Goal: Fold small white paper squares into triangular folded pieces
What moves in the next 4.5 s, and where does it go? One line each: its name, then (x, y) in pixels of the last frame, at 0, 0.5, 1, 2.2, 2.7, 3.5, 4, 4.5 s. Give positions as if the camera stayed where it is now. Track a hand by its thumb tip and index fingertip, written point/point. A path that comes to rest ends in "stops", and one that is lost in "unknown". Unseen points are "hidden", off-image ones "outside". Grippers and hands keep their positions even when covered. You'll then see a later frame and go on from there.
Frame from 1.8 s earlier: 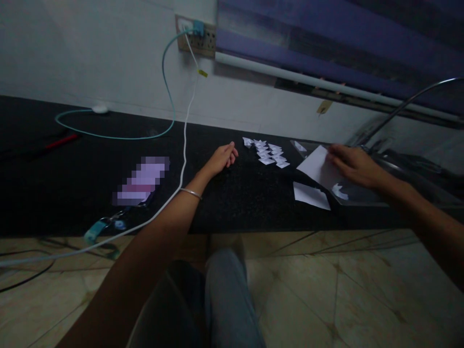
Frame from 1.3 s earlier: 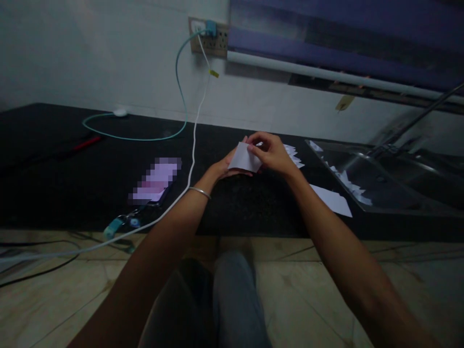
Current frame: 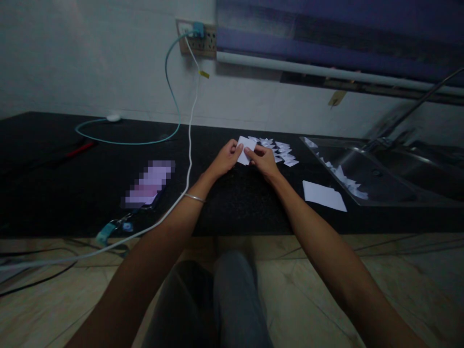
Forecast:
small white paper sheet: (246, 150) (245, 150) (244, 151) (241, 159) (241, 160) (242, 154) stops
left hand: (244, 145)/(240, 152) (246, 147)/(243, 153) (246, 147)/(243, 153) (242, 146)/(240, 161) (239, 145)/(235, 162) (235, 156)/(238, 155) (237, 150)/(237, 153) (241, 147)/(245, 159)
right hand: (244, 148)/(246, 155) (246, 148)/(248, 159) (246, 149)/(247, 158) (243, 156)/(245, 164) (242, 158)/(248, 167) (245, 152)/(245, 160) (247, 153)/(245, 152) (245, 153)/(242, 151)

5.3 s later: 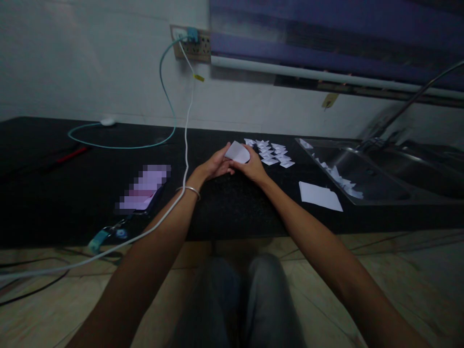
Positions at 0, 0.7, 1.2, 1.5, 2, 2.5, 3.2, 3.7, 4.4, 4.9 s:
small white paper sheet: (237, 153) (244, 155) (238, 154) (238, 154) (241, 151) (244, 151) (246, 155) (246, 155) (246, 156) (245, 160)
left hand: (233, 141)/(245, 155) (241, 148)/(247, 158) (240, 144)/(237, 162) (240, 145)/(238, 163) (243, 151)/(237, 164) (245, 157)/(239, 166) (243, 153)/(239, 166) (244, 155)/(239, 165) (242, 159)/(238, 168) (244, 156)/(237, 164)
right hand: (229, 163)/(235, 146) (234, 159)/(238, 150) (241, 149)/(241, 157) (241, 148)/(243, 158) (244, 147)/(244, 156) (242, 152)/(243, 157) (240, 156)/(243, 161) (240, 156)/(240, 158) (239, 158)/(240, 161) (238, 162)/(239, 164)

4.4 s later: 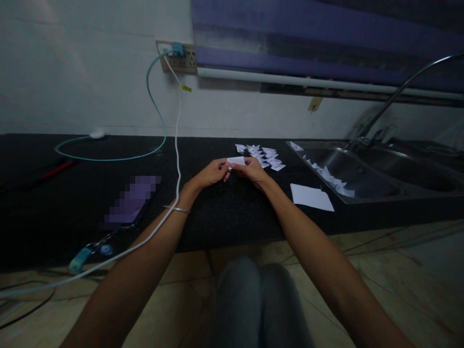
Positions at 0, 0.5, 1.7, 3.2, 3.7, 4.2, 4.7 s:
small white paper sheet: (236, 161) (235, 165) (236, 168) (229, 165) (226, 163) (226, 166) (229, 167)
right hand: (228, 164)/(231, 167) (228, 167)/(230, 170) (237, 161)/(237, 164) (226, 170)/(230, 154) (224, 174)/(223, 165) (226, 170)/(226, 170) (227, 164)/(229, 165)

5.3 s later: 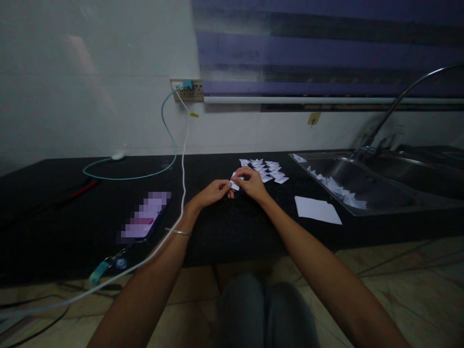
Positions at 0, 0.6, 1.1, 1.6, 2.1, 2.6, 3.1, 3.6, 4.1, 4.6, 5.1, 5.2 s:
left hand: (236, 183)/(232, 196) (234, 182)/(231, 195) (233, 179)/(228, 192) (226, 170)/(227, 191) (234, 180)/(226, 193) (234, 180)/(227, 193) (230, 176)/(227, 185) stops
right hand: (232, 178)/(234, 179) (231, 178)/(237, 175) (232, 182)/(234, 176) (234, 177)/(234, 177) (237, 183)/(231, 169) (234, 178)/(233, 177) (232, 179)/(231, 180) (232, 180)/(231, 180) (232, 186)/(226, 187) (232, 187)/(225, 188) (230, 180)/(229, 181) (229, 182)/(229, 186)

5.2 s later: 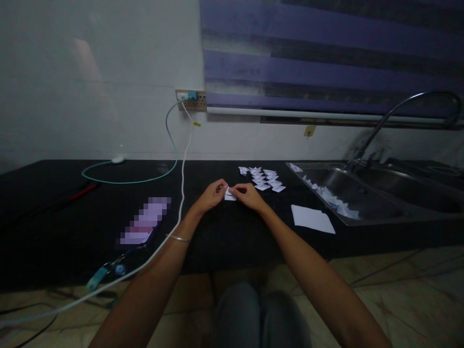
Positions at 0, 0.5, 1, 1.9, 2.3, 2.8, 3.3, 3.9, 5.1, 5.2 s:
small white paper sheet: (229, 194) (229, 190) (229, 185) (231, 189) (228, 184) (223, 182) (221, 181) (227, 183) (226, 178) (226, 179)
left hand: (230, 187)/(226, 192) (231, 188)/(232, 197) (232, 186)/(228, 193) (233, 184)/(229, 197) (231, 184)/(229, 194) (225, 181)/(225, 192) (224, 181)/(226, 190) (230, 187)/(230, 195) (228, 179)/(227, 187) (226, 177)/(224, 186)
right hand: (229, 189)/(229, 193) (229, 187)/(229, 191) (229, 188)/(230, 183) (235, 182)/(237, 177) (232, 186)/(231, 183) (224, 191)/(222, 181) (221, 193)/(220, 183) (232, 186)/(229, 187) (227, 185)/(228, 191) (227, 185)/(228, 191)

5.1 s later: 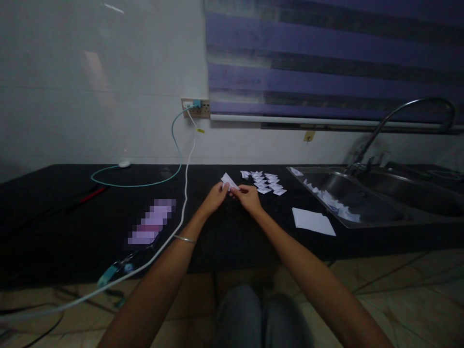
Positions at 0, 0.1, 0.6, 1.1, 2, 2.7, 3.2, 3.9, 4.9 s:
left hand: (231, 182)/(230, 190) (229, 181)/(226, 189) (227, 181)/(226, 186) (230, 181)/(229, 186) (231, 182)/(231, 188) (231, 180)/(229, 181) (233, 182)/(228, 195) (233, 183)/(228, 196) (230, 179)/(224, 187)
right hand: (230, 188)/(231, 194) (230, 188)/(230, 194) (233, 184)/(231, 186) (236, 181)/(235, 184) (237, 182)/(239, 184) (238, 182)/(241, 182) (235, 185)/(238, 184) (232, 188)/(237, 188) (228, 193)/(227, 190)

